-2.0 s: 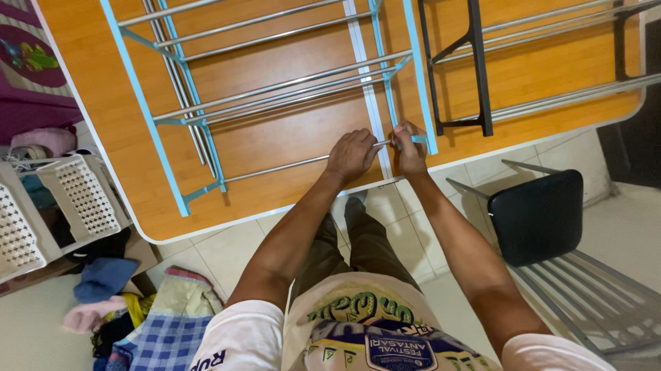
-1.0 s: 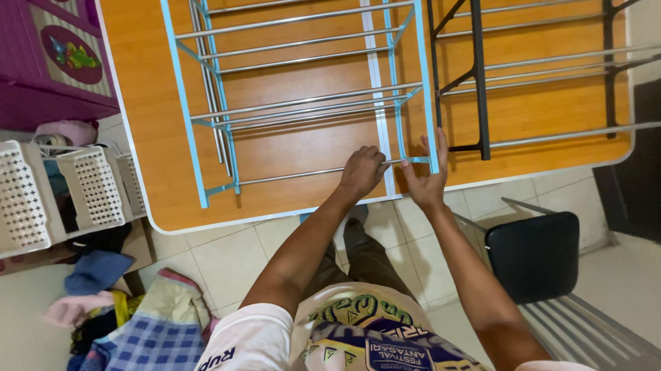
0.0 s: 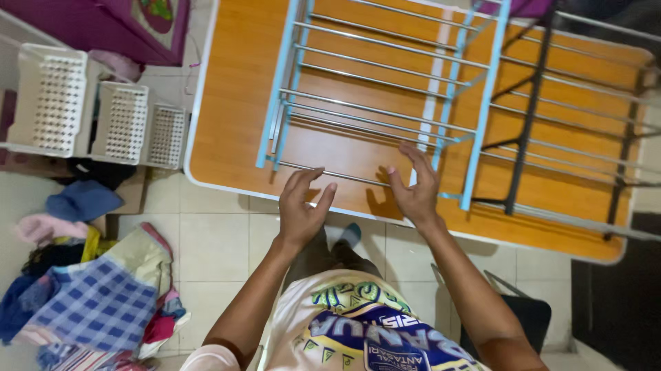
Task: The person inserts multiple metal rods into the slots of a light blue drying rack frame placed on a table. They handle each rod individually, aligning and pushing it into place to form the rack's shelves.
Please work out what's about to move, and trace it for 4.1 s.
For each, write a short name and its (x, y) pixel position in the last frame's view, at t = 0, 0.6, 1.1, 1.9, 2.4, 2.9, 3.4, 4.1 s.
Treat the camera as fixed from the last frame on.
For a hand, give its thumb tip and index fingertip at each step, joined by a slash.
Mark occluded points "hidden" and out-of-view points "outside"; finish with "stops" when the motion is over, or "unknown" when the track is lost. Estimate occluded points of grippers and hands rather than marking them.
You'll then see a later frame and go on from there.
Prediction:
silver metal rod: (283, 74) (283, 74) (283, 74) (299, 118) (263, 86) (302, 90) (391, 167) (388, 190)
left hand: (333, 186)/(322, 169) (259, 150)/(246, 135) (278, 167)/(270, 159) (284, 167)/(279, 172) (235, 147)/(234, 155) (252, 112)/(230, 133) (346, 164)/(307, 166) (359, 186)/(324, 184)
right hand: (391, 167)/(402, 149) (310, 76)/(308, 54) (296, 59)/(292, 59) (303, 91)/(296, 86) (272, 83)/(284, 72) (325, 90)/(357, 78) (404, 175)/(431, 182) (389, 194)/(402, 196)

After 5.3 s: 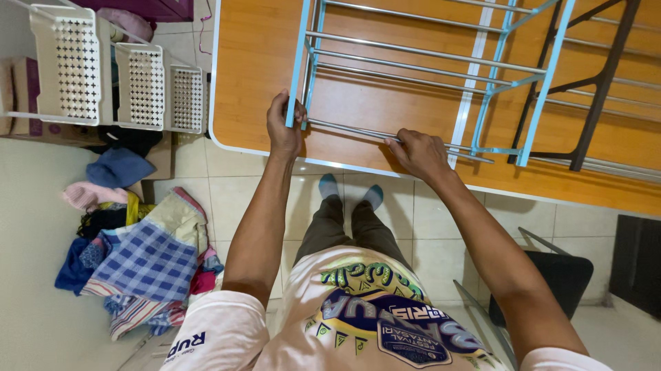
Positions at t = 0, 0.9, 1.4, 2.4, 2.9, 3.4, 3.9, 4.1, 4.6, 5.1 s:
left hand: (281, 90)/(292, 108) (283, 97)/(291, 106) (282, 98)/(291, 107) (287, 98)/(293, 112) (288, 100)/(294, 114) (268, 113)/(280, 118) (376, 160)/(377, 161) (425, 164)/(422, 160) (493, 154)/(485, 146) (499, 149)/(481, 149)
right hand: (387, 141)/(402, 146) (383, 139)/(399, 146) (383, 139)/(398, 145) (382, 136)/(397, 142) (382, 136)/(395, 144) (389, 137)/(403, 124) (498, 164)/(512, 165) (518, 150)/(535, 138) (535, 135)/(508, 141) (541, 130)/(511, 131)

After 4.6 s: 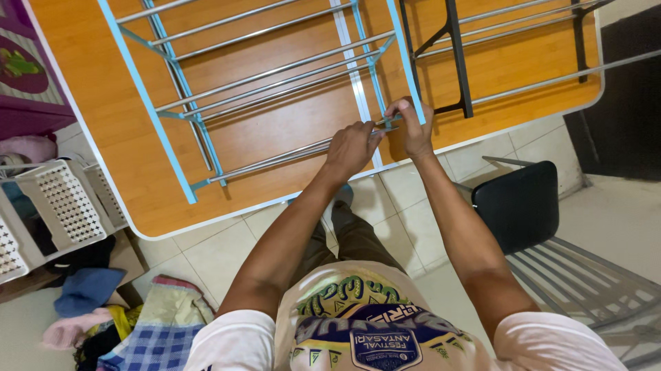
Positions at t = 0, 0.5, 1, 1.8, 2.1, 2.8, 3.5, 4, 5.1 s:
light blue rack frame: (274, 54) (270, 53) (271, 52) (275, 52) (273, 53) (272, 53) (271, 55) (268, 54) (227, 76)
silver metal rod: (305, 151) (299, 150) (297, 149) (299, 146) (299, 144) (298, 144) (296, 145) (294, 144) (265, 177)
left hand: (383, 133)/(376, 127) (383, 128)/(372, 133) (382, 126)/(371, 133) (382, 126)/(367, 134) (380, 123)/(367, 130) (378, 123)/(368, 130) (379, 124)/(366, 130) (378, 123)/(366, 129) (236, 160)/(217, 143)
right hand: (404, 103)/(391, 115) (410, 95)/(389, 105) (412, 92)/(389, 101) (422, 92)/(400, 92) (416, 93)/(394, 95) (415, 92)/(397, 91) (416, 93)/(396, 91) (408, 95)/(388, 94) (395, 112)/(408, 88)

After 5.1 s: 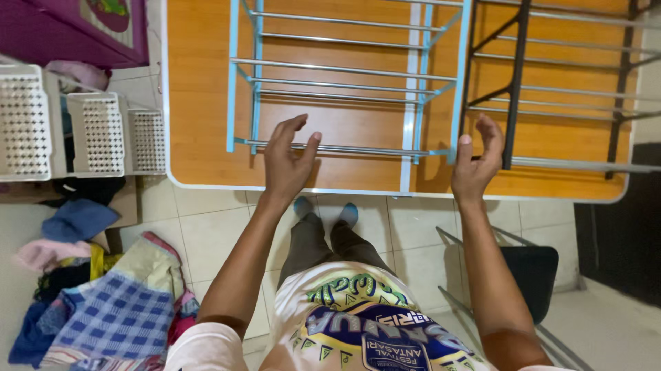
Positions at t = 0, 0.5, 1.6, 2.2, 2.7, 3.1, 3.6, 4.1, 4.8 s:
light blue rack frame: (344, 54) (344, 54) (354, 65) (357, 64) (359, 65) (359, 63) (357, 72) stops
silver metal rod: (344, 69) (344, 69) (365, 88) (364, 87) (362, 89) (361, 85) (349, 89) stops
left hand: (319, 135)/(307, 116) (261, 99)/(226, 81) (249, 95)/(250, 86) (249, 94)/(250, 83) (252, 95)/(251, 80) (254, 94)/(252, 79) (236, 122)/(232, 116) (249, 150)/(234, 137) (230, 150)/(210, 138)
right hand: (466, 138)/(484, 120) (405, 99)/(420, 75) (277, 89)/(279, 82) (279, 88)/(282, 84) (277, 89)/(280, 84) (276, 90)/(280, 84) (306, 103)/(312, 69) (295, 104)/(301, 70) (207, 57)/(191, 18)

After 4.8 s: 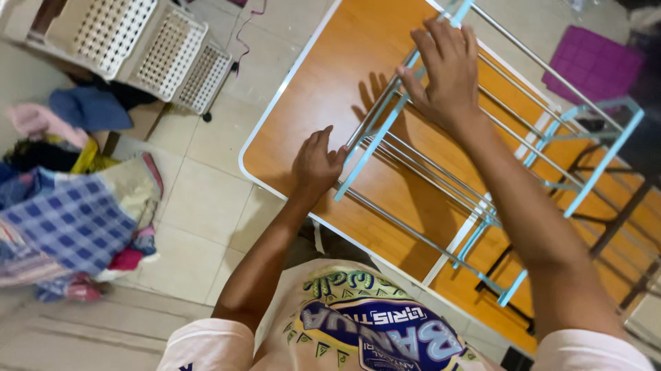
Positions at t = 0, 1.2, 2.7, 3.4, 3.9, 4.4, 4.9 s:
light blue rack frame: (477, 155) (477, 155) (477, 155) (477, 155) (490, 141) (488, 140) (484, 140)
silver metal rod: (386, 95) (355, 88) (476, 212) (471, 216) (449, 214) (443, 211) (442, 211)
left hand: (344, 148)/(329, 128) (311, 134)/(306, 134) (462, 202)/(418, 185) (397, 126)/(382, 114) (388, 122)/(372, 144) (385, 120)/(369, 145) (383, 121)/(368, 146)
right hand: (404, 72)/(419, 37) (381, 67)/(380, 66) (481, 215)/(487, 220) (474, 219)/(479, 223) (451, 220)/(458, 225) (445, 217)/(451, 220) (443, 217)/(450, 222)

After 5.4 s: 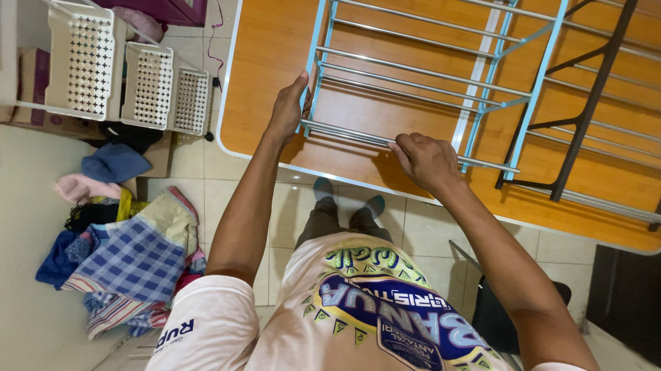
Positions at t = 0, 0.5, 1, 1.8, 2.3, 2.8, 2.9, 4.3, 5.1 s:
silver metal rod: (410, 145) (408, 148) (408, 144) (403, 151) (407, 151) (407, 151) (410, 153) (395, 143) (395, 142)
left hand: (303, 72)/(301, 103) (301, 72)/(301, 102) (303, 72)/(298, 104) (306, 83)/(301, 86) (401, 115)/(396, 97) (473, 148)/(470, 127) (480, 155)/(478, 132) (506, 159)/(480, 162) (508, 158)/(479, 162)
right hand: (390, 146)/(403, 149) (388, 147)/(400, 149) (385, 143)/(398, 145) (400, 142)/(412, 127) (526, 135)/(545, 124) (531, 119)/(527, 118) (532, 117)/(522, 115) (537, 111)/(521, 108) (537, 110)/(520, 108)

